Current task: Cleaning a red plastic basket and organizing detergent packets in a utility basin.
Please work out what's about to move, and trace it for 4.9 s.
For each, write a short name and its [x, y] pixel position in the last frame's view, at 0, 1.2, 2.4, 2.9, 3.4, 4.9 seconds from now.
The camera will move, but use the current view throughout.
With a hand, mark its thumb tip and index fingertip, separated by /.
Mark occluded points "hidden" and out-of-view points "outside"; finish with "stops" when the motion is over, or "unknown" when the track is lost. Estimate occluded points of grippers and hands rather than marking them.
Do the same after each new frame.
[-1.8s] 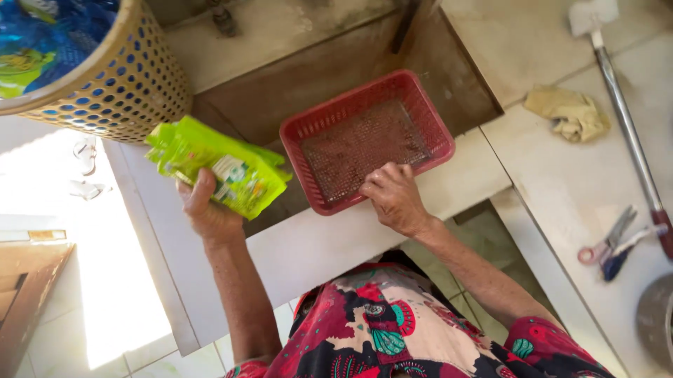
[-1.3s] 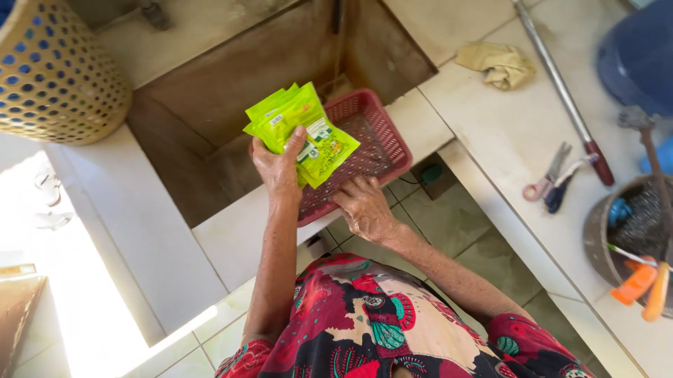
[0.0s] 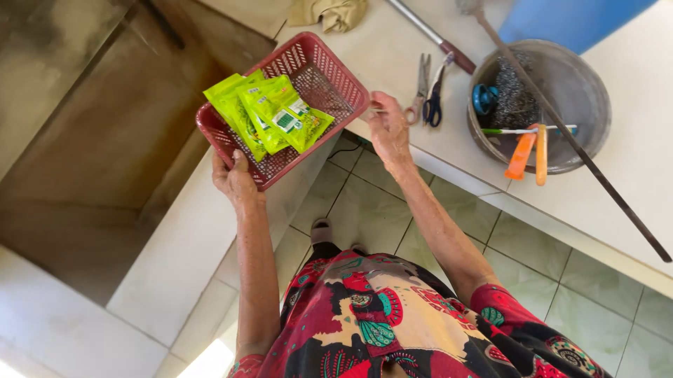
red plastic basket: [286, 109] [348, 86] [365, 84] [369, 84] [373, 88] [335, 93]
bunch of green detergent packets: [268, 113] [333, 81] [350, 77] [354, 79] [359, 84] [323, 83]
pink and dark blue scissors: [428, 92] [449, 89] [409, 81] [414, 84] [416, 87] [373, 97]
round gray basin of scrubbing tools: [539, 107] [539, 107] [535, 123] [537, 128] [539, 138] [518, 143]
long brown stick with gray scrubber tip: [563, 128] [563, 128] [557, 141] [559, 143] [588, 151] [539, 119]
left hand: [239, 149]/[225, 135] [300, 107]/[284, 88] [318, 112]/[304, 88] [321, 110]/[301, 86] [325, 116]/[300, 81] [281, 108]/[269, 79]
right hand: [371, 114]/[373, 93] [447, 91]/[444, 92] [546, 126]/[553, 117] [563, 129]/[566, 113] [585, 137]/[589, 121] [436, 129]/[436, 101]

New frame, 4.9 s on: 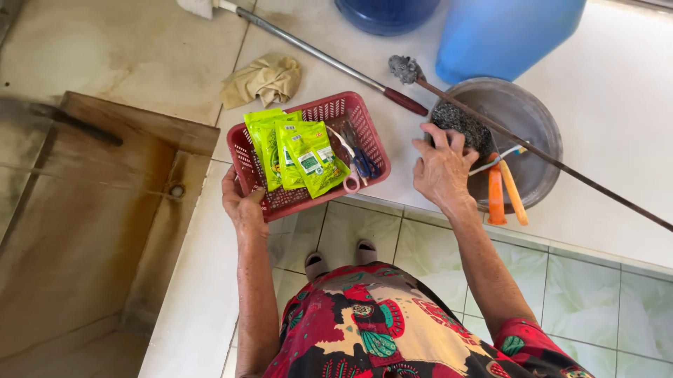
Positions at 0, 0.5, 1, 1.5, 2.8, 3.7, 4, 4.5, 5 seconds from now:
red plastic basket: [309, 154] [305, 161] [311, 159] [347, 128] stops
bunch of green detergent packets: [296, 151] [291, 158] [297, 156] [320, 133] stops
pink and dark blue scissors: [353, 158] [347, 166] [352, 165] [351, 95] stops
long-handled white brush: [310, 50] [313, 49] [320, 56] [257, 56] outside outside outside [131, 8] [122, 6]
round gray basin of scrubbing tools: [495, 145] [503, 120] stops
left hand: [261, 188]/[240, 164] [255, 195]/[232, 170] [262, 192]/[240, 167] [280, 165]/[271, 152] [196, 59]/[197, 54] [202, 84]/[201, 78] [168, 135]/[176, 128] [184, 66]/[186, 63] [202, 58]/[208, 58]
right hand: [421, 165]/[413, 139] [391, 116]/[392, 94] [389, 103]/[373, 100] [286, 97]/[281, 86] [202, 46]/[193, 17] [186, 29]/[185, 9] [203, 30]/[198, 10] [201, 66]/[195, 55] [216, 81]/[199, 50]

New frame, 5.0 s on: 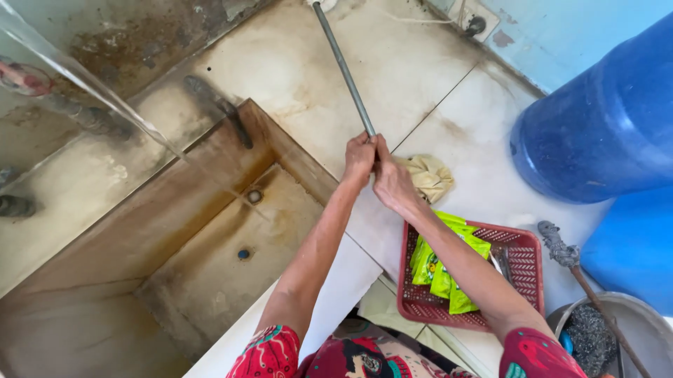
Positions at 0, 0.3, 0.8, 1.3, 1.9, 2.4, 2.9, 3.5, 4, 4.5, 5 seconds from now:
long-handled white brush: [345, 71] [340, 56] [340, 42] [382, 43] [425, 78] [381, 39] [383, 78] [361, 54] [376, 43] [322, 69] [376, 33]
left hand: [376, 135]/[379, 135] [362, 123]/[367, 119] [368, 101]/[370, 95] [396, 103]/[399, 101] [433, 141]/[438, 143] [389, 93]/[390, 93] [408, 148]/[415, 152] [385, 118]/[388, 126] [387, 101]/[396, 109] [364, 130]/[370, 133] [376, 85]/[380, 93]
right hand: [381, 166]/[383, 135] [366, 148]/[369, 118] [375, 126]/[377, 93] [396, 133]/[407, 100] [435, 176]/[445, 140] [390, 116]/[399, 89] [417, 176]/[421, 142] [386, 142]/[391, 116] [392, 117]/[392, 93] [371, 143]/[365, 121] [382, 99]/[384, 78]

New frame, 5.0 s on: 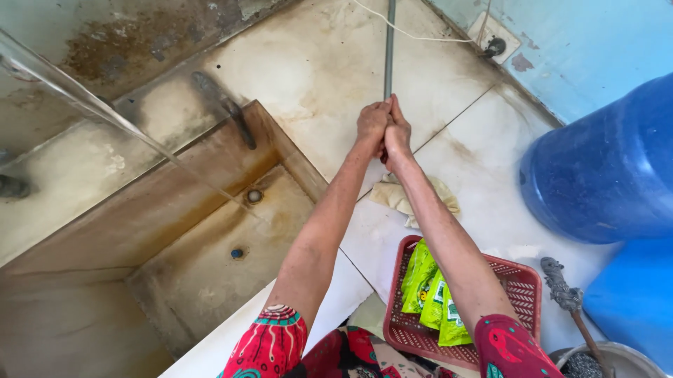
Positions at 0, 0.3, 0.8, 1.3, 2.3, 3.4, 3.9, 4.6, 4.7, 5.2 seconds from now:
long-handled white brush: [390, 50] [349, 67] [392, 50] [418, 65] [382, 98] [365, 101] [338, 82] [322, 101] [318, 100] [379, 75]
left hand: [385, 101]/[388, 110] [376, 135]/[381, 138] [406, 100]/[410, 109] [419, 126]/[423, 138] [404, 168]/[411, 174] [386, 167]/[399, 165] [362, 151]/[375, 146] [362, 167]/[370, 159] [360, 166]/[365, 159] [381, 131]/[391, 134]
right hand: [389, 116]/[393, 95] [382, 146]/[381, 124] [413, 111]/[409, 96] [424, 142]/[426, 121] [409, 188]/[407, 163] [400, 181]/[399, 156] [375, 150]/[375, 127] [371, 186]/[363, 159] [369, 181]/[360, 157] [388, 150]/[390, 126]

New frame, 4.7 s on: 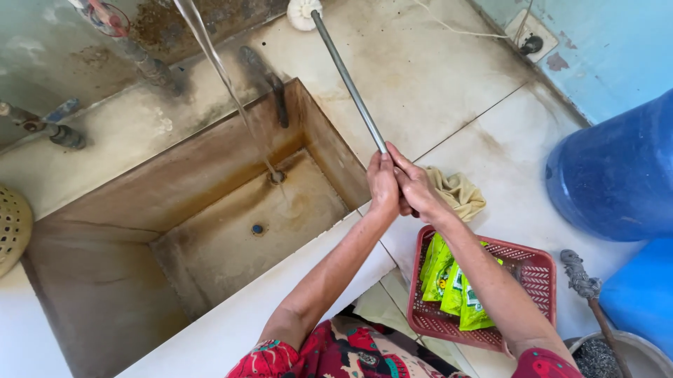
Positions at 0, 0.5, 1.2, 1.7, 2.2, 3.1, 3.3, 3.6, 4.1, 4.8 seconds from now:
long-handled white brush: [350, 84] [411, 66] [308, 130] [303, 176] [346, 281] [340, 292] [345, 285] [324, 272] [314, 256] [294, 215]
left hand: [384, 154]/[388, 148] [407, 122]/[416, 126] [343, 194]/[352, 190] [311, 221]/[324, 208] [298, 230]/[310, 218] [250, 182]/[260, 174] [263, 171]/[263, 151] [258, 149]/[267, 142] [259, 126]/[261, 131] [249, 130]/[254, 132]
right hand: [394, 166]/[387, 143] [413, 140]/[417, 117] [355, 210]/[350, 184] [331, 233]/[331, 200] outside/[395, 350] [398, 374]/[401, 354] [400, 361]/[403, 340] [383, 348]/[381, 332] [347, 310]/[348, 294] [247, 123]/[251, 130]

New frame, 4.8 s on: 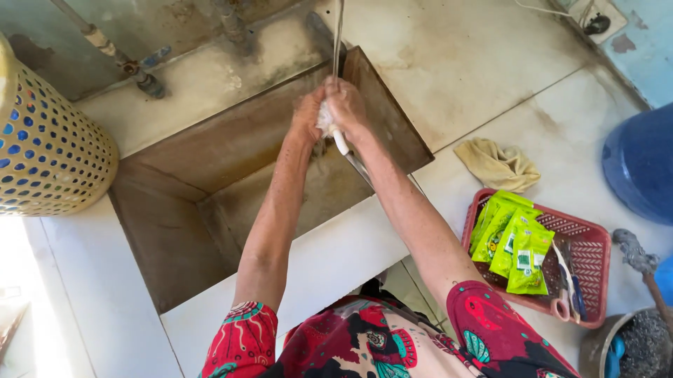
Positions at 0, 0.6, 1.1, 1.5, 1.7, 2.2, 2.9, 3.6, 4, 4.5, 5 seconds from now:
long-handled white brush: [363, 173] [367, 176] [363, 183] [364, 181] [355, 173] [367, 187] [398, 218] [405, 211] [405, 216] [398, 218] [389, 197]
left hand: [329, 85]/[332, 89] [335, 89]/[331, 86] [318, 89]/[321, 96] [341, 89]/[330, 85] [330, 88]/[324, 88] [336, 90]/[339, 91] [326, 87]/[347, 89] [347, 72]/[332, 73] [327, 69]/[321, 80] [319, 75]/[336, 84] [330, 77]/[339, 80]
right hand: [330, 77]/[328, 88] [337, 89]/[326, 96] [337, 96]/[327, 98] [339, 92]/[330, 89] [344, 93]/[332, 92] [353, 127]/[346, 128] [390, 142]/[375, 139] [386, 150]/[385, 133] [382, 155]/[379, 139] [380, 156]/[386, 133] [371, 165]/[376, 136]

